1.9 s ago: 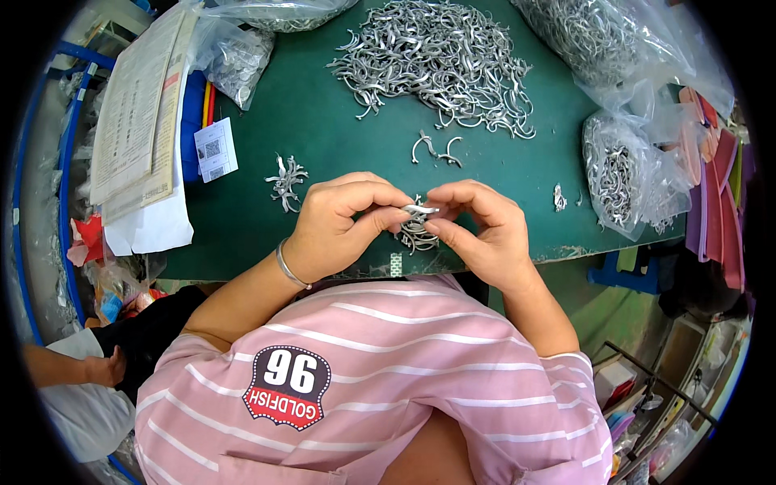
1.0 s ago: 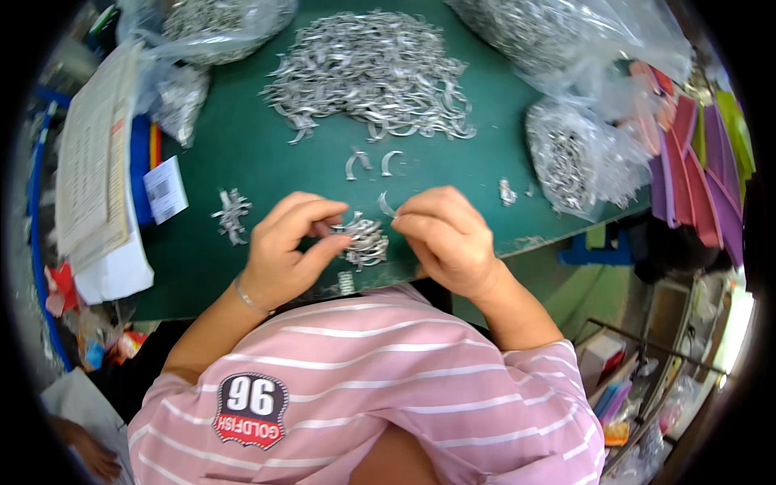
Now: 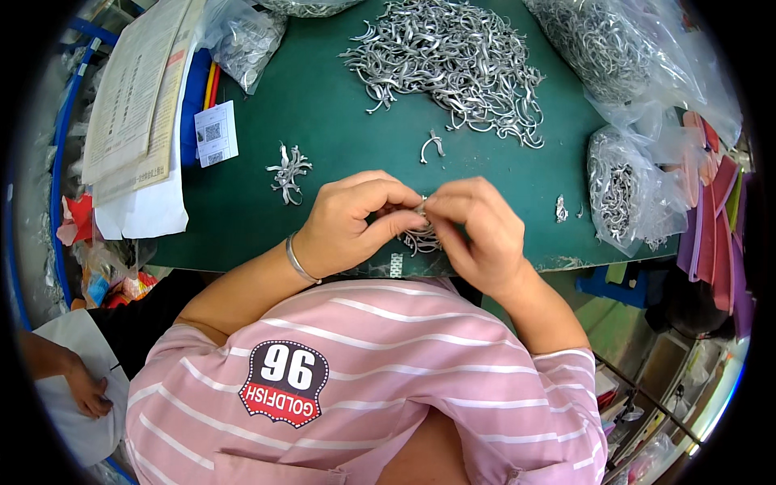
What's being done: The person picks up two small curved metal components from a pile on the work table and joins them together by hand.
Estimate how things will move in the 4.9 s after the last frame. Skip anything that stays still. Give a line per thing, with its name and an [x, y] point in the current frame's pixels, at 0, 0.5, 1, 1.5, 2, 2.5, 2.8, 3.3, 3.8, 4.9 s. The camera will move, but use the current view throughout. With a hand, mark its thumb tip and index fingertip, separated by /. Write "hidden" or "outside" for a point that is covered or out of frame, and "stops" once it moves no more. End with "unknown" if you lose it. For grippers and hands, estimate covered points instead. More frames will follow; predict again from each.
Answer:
curved silver metal piece: [422, 207] [416, 213] [460, 174] hidden hidden hidden hidden [451, 168] [455, 177] [441, 163]
curved silver metal piece: [436, 143] [436, 143] [436, 143] [432, 158] [425, 177] [413, 195] [411, 200] [413, 210] [283, 169] hidden
left hand: [414, 219]/[415, 201] [407, 221]/[410, 185] [394, 192]/[390, 175] [391, 193]/[390, 177] [404, 205]/[404, 187] [402, 205]/[401, 181] [403, 213]/[401, 179] [402, 216]/[406, 200] [277, 174]/[277, 167] [402, 183]/[410, 165]
right hand: [437, 207]/[440, 196] [440, 226]/[433, 214] [468, 170]/[461, 158] [456, 154]/[455, 147] [445, 176]/[447, 168] [420, 202]/[423, 191] [421, 203]/[425, 195] [419, 216]/[421, 207] [469, 186]/[472, 177] [450, 171]/[449, 167]

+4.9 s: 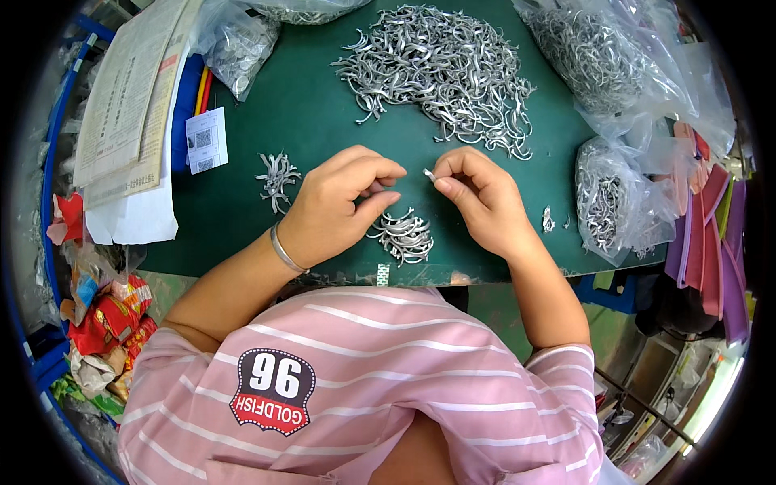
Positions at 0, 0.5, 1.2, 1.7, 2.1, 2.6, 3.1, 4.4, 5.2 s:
curved silver metal piece: [427, 160] [427, 160] [427, 160] [387, 170] [407, 206] [415, 224] [393, 188] stops
curved silver metal piece: hidden hidden hidden hidden hidden [427, 175] [426, 176] [615, 190] hidden
left hand: [390, 195]/[398, 177] [391, 232]/[399, 225] [372, 170]/[372, 164] [382, 182]/[380, 159] [393, 211]/[391, 201] [396, 226]/[398, 213] [376, 187]/[381, 181] [373, 176]/[386, 157] [338, 147]/[319, 96]
right hand: [437, 182]/[437, 179] [419, 190]/[418, 177] [431, 167]/[428, 153] [406, 178]/[409, 167] [416, 208]/[420, 195] [430, 222]/[434, 205] [436, 181]/[436, 169] [608, 191]/[612, 188] [398, 135]/[385, 121]

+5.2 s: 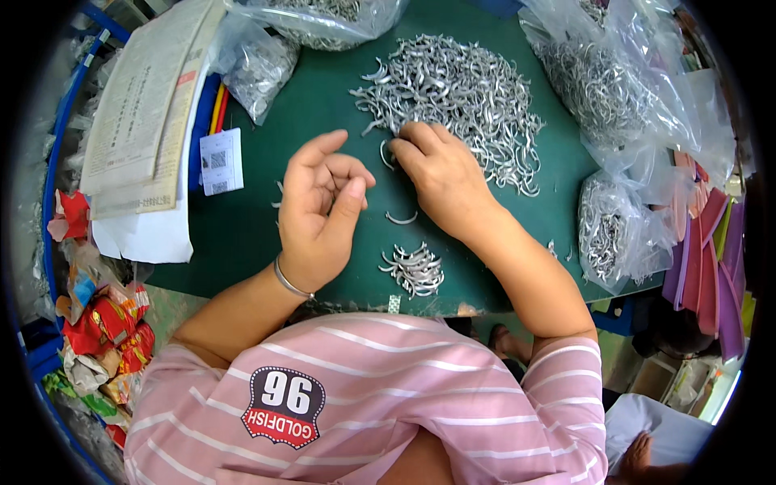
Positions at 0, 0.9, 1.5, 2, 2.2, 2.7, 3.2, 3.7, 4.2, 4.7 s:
bunch of curved metal pieces: hidden hidden hidden hidden hidden hidden [451, 128] [449, 131] [488, 120] [492, 119]
left hand: [358, 183]/[341, 130] [380, 204]/[390, 197] [363, 187]/[364, 164] [364, 201]/[368, 184] [362, 196]/[365, 181] [363, 192]/[368, 178] [363, 196]/[368, 185] stops
right hand: [413, 169]/[401, 155] [417, 163]/[423, 158] [411, 167]/[405, 143] [481, 111]/[469, 85] [386, 136]/[372, 106] [415, 122]/[416, 114] [426, 160]/[430, 123] [425, 156]/[437, 132] [469, 111]/[493, 117] [502, 85]/[498, 86]

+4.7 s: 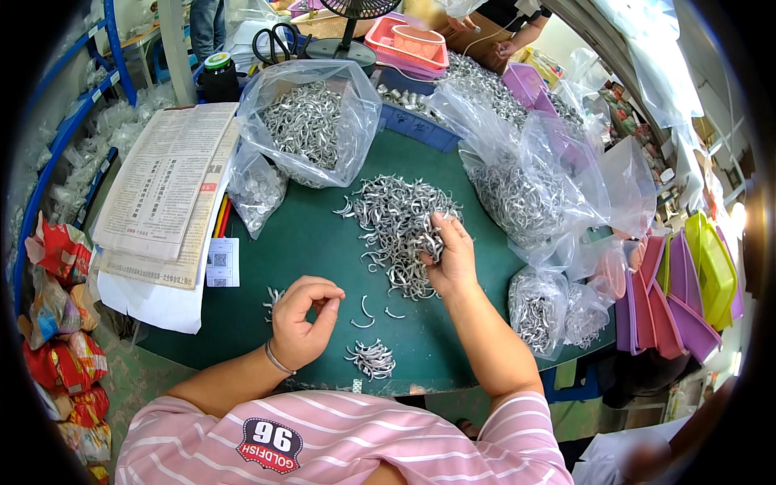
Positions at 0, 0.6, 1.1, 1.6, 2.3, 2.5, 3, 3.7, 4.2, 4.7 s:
bunch of curved metal pieces: [429, 241] [432, 235] [408, 261] hidden hidden hidden hidden hidden hidden hidden
curved silver metal piece: hidden hidden hidden hidden hidden hidden [378, 307] [400, 310] [397, 335] [390, 356]
left hand: [331, 300]/[336, 293] [329, 299]/[335, 293] [331, 301]/[336, 295] [325, 294]/[333, 289] [358, 327]/[364, 307] [356, 320]/[360, 310] [437, 409]/[439, 401] outside/[536, 473] [374, 350]/[372, 334] [376, 356]/[378, 346]
right hand: [437, 214]/[434, 215] [416, 234]/[421, 227] [394, 298]/[397, 265] [401, 243]/[408, 232] [421, 305]/[418, 291] [417, 313]/[417, 302] [386, 325]/[383, 316] [404, 311]/[405, 308] [402, 339]/[407, 335] [391, 363]/[403, 341]

